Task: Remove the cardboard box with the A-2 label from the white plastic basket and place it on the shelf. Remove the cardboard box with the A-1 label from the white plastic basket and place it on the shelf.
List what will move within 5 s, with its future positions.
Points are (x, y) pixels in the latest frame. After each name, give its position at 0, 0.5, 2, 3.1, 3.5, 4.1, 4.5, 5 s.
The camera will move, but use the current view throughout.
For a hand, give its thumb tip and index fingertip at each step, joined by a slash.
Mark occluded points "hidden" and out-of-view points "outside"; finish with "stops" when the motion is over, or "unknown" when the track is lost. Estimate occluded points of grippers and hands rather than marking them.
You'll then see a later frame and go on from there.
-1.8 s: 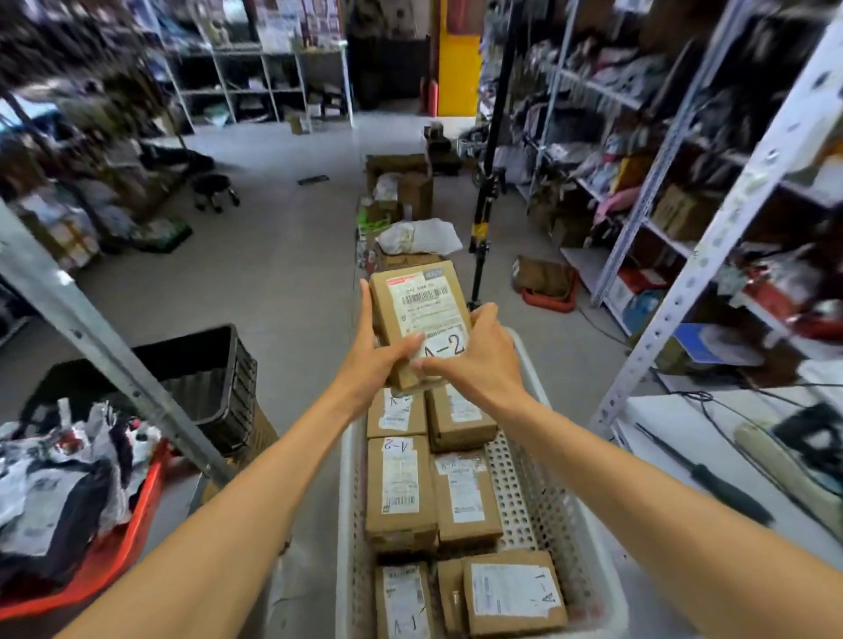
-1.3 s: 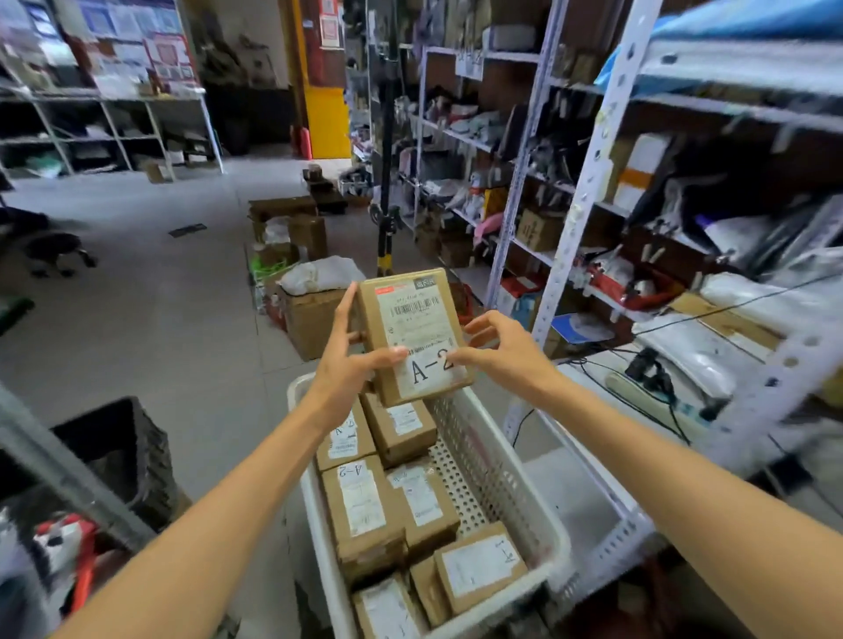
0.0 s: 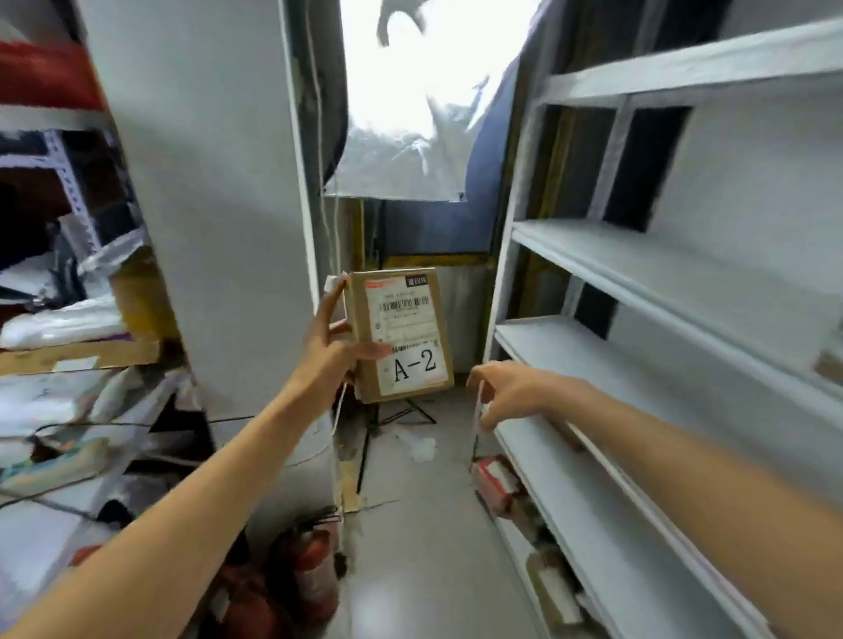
small cardboard box with A-2 label: (399, 333) (613, 275) (749, 481) (717, 515) hidden hidden hidden hidden
left hand: (388, 355)/(353, 277) (604, 321)/(600, 243) (726, 529)/(754, 489) (467, 385)/(459, 372) (237, 528)/(214, 524) outside unknown
right hand: (473, 431)/(466, 388) (645, 434)/(662, 398) (755, 549)/(775, 540) (503, 387)/(496, 368) (311, 477)/(290, 449) outside outside outside

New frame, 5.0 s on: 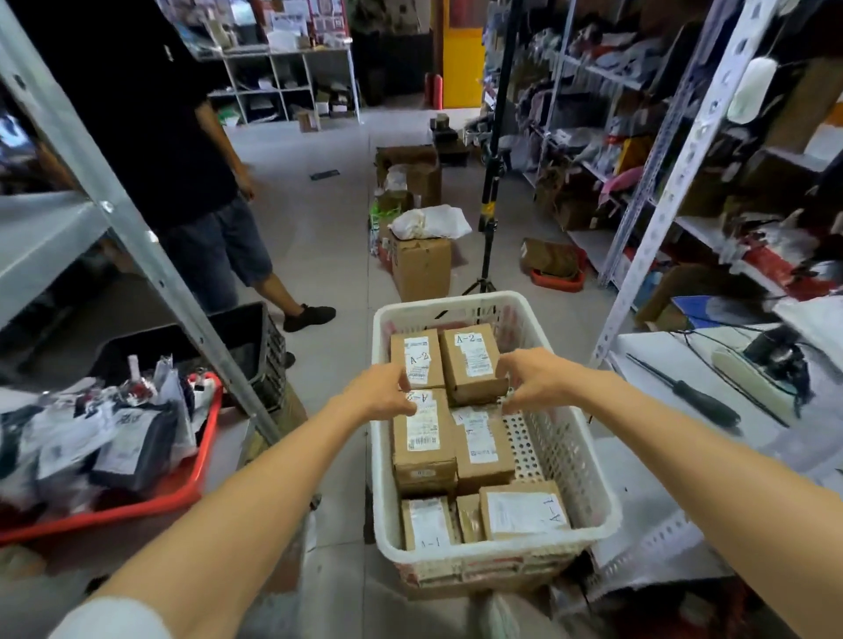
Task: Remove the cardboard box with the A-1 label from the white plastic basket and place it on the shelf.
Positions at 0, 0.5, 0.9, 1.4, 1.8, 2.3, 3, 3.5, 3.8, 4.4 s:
cardboard box with A-1 label: (524, 511) (524, 511) (524, 511) (521, 514) (523, 507) (483, 377) (417, 291) (392, 319) (436, 355) (651, 632)
left hand: (417, 410)/(410, 389) (430, 421)/(420, 409) (448, 463)/(440, 455) (467, 506)/(460, 500) (467, 503)/(461, 498) (452, 391)/(434, 369) (407, 308)/(365, 269) (385, 332)/(340, 280) (428, 367)/(386, 288) (610, 621)/(561, 452)
right hand: (499, 409)/(494, 376) (505, 407)/(497, 383) (505, 468)/(495, 450) (512, 527)/(501, 488) (520, 519)/(500, 491) (483, 374)/(477, 359) (420, 300)/(417, 270) (404, 338)/(412, 266) (446, 376)/(461, 293) outside/(695, 497)

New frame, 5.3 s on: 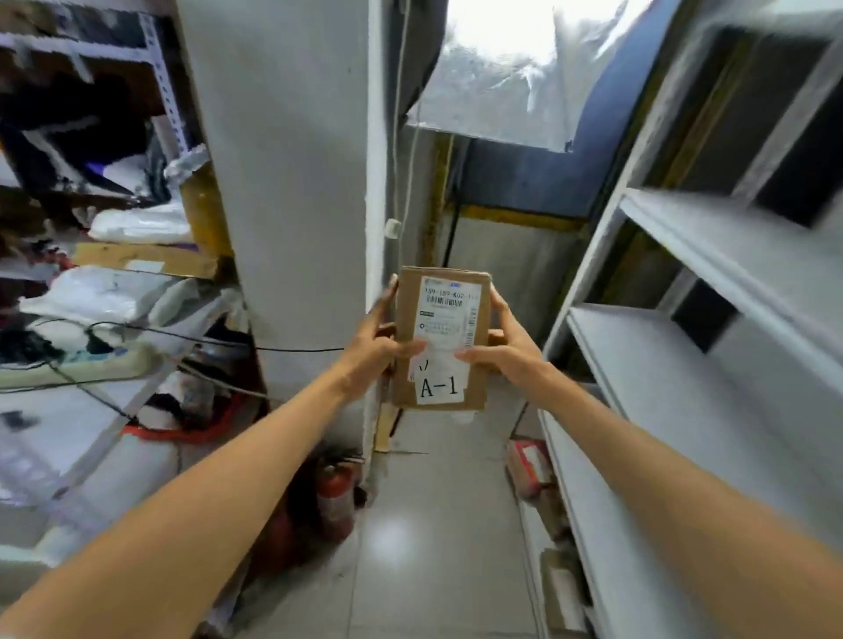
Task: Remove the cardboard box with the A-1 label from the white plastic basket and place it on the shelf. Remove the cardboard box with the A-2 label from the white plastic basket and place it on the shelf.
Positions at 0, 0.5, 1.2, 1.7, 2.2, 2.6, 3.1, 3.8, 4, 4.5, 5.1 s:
cardboard box with A-1 label: (441, 339) (623, 336) outside outside outside outside hidden hidden hidden hidden hidden
left hand: (423, 344)/(401, 279) (596, 329)/(599, 257) outside outside outside (567, 288)/(571, 280) (311, 334)/(303, 320) outside outside outside outside
right hand: (455, 354)/(479, 289) (631, 442)/(645, 420) (796, 500)/(817, 485) outside (792, 439)/(825, 435) (592, 310)/(604, 297) (343, 332)/(341, 314) outside outside outside outside

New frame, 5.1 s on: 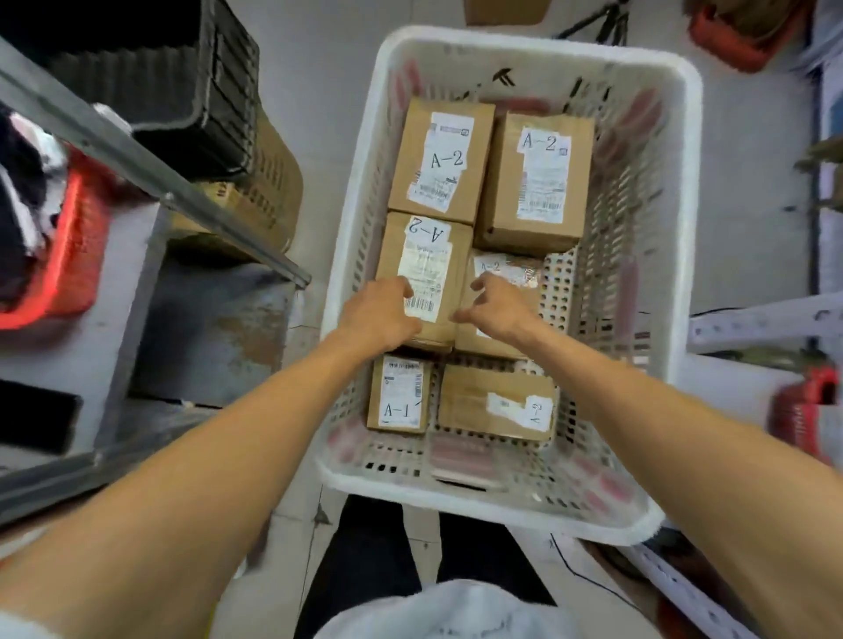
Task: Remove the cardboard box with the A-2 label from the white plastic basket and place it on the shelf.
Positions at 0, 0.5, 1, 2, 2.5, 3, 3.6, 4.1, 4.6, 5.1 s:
cardboard box with upside-down A-2 label: (424, 277) (429, 281) (479, 315) (478, 326) (538, 202) (827, 247) outside hidden hidden hidden
left hand: (419, 322)/(412, 288) (406, 306)/(401, 276) (462, 340)/(431, 291) (469, 345)/(435, 285) (504, 252)/(474, 91) unknown
right hand: (449, 315)/(467, 287) (426, 298)/(453, 282) (479, 332)/(514, 301) (474, 356)/(519, 297) (522, 271)/(665, 138) unknown

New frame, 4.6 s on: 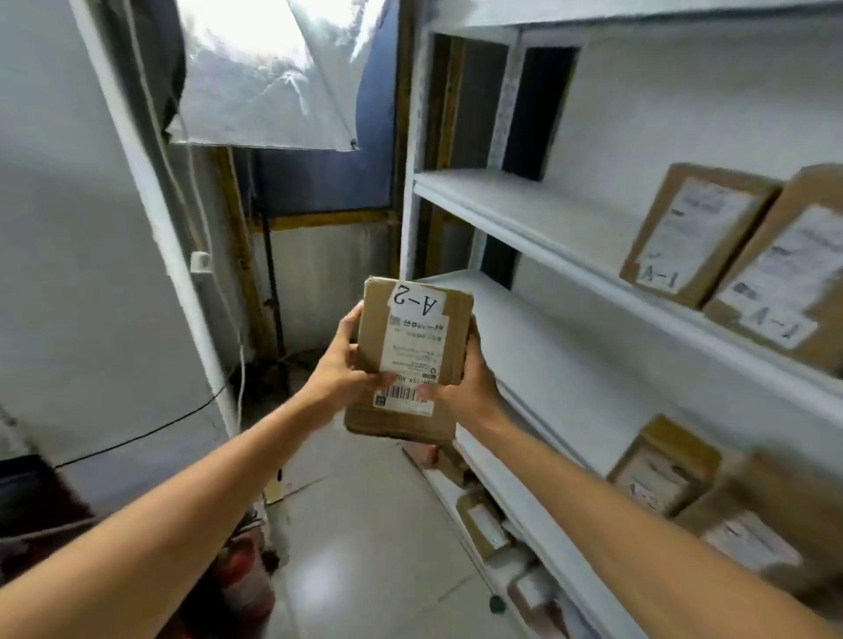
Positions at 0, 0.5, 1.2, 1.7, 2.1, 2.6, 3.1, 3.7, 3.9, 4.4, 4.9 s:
cardboard box with upside-down A-2 label: (410, 358) (537, 374) (552, 356) (577, 364) (600, 375) (603, 373) (614, 386) hidden hidden hidden hidden
left hand: (395, 382)/(371, 303) (514, 392)/(508, 320) (530, 374)/(524, 324) (563, 380)/(561, 352) (585, 387)/(583, 362) (572, 376)/(575, 350) (411, 384)/(405, 359) outside outside unknown
right hand: (408, 382)/(445, 318) (534, 401)/(593, 348) (547, 384)/(598, 352) (583, 393)/(629, 383) (604, 416)/(643, 384) (597, 397)/(603, 358) (453, 382)/(445, 364) outside outside unknown

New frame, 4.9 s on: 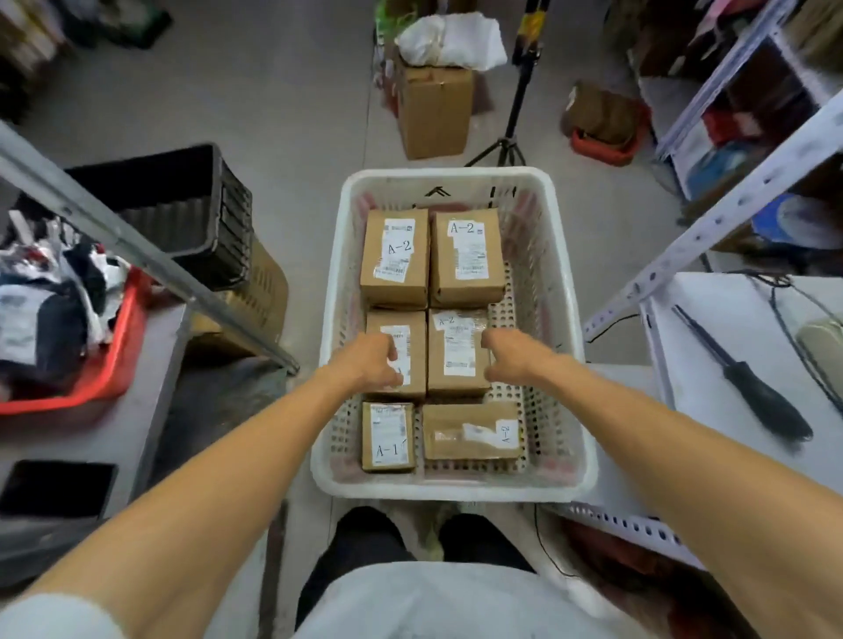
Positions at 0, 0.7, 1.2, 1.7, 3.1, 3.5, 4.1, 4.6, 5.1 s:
cardboard box with A-2 and torn label: (472, 431) (469, 426) (474, 373) (447, 225) outside hidden hidden hidden hidden
left hand: (402, 379)/(394, 355) (425, 443)/(421, 428) (429, 387)/(419, 372) (435, 211)/(410, 168) outside/(691, 597) unknown
right hand: (491, 368)/(488, 347) (473, 446)/(467, 396) (472, 419)/(482, 344) (463, 255)/(487, 209) outside unknown

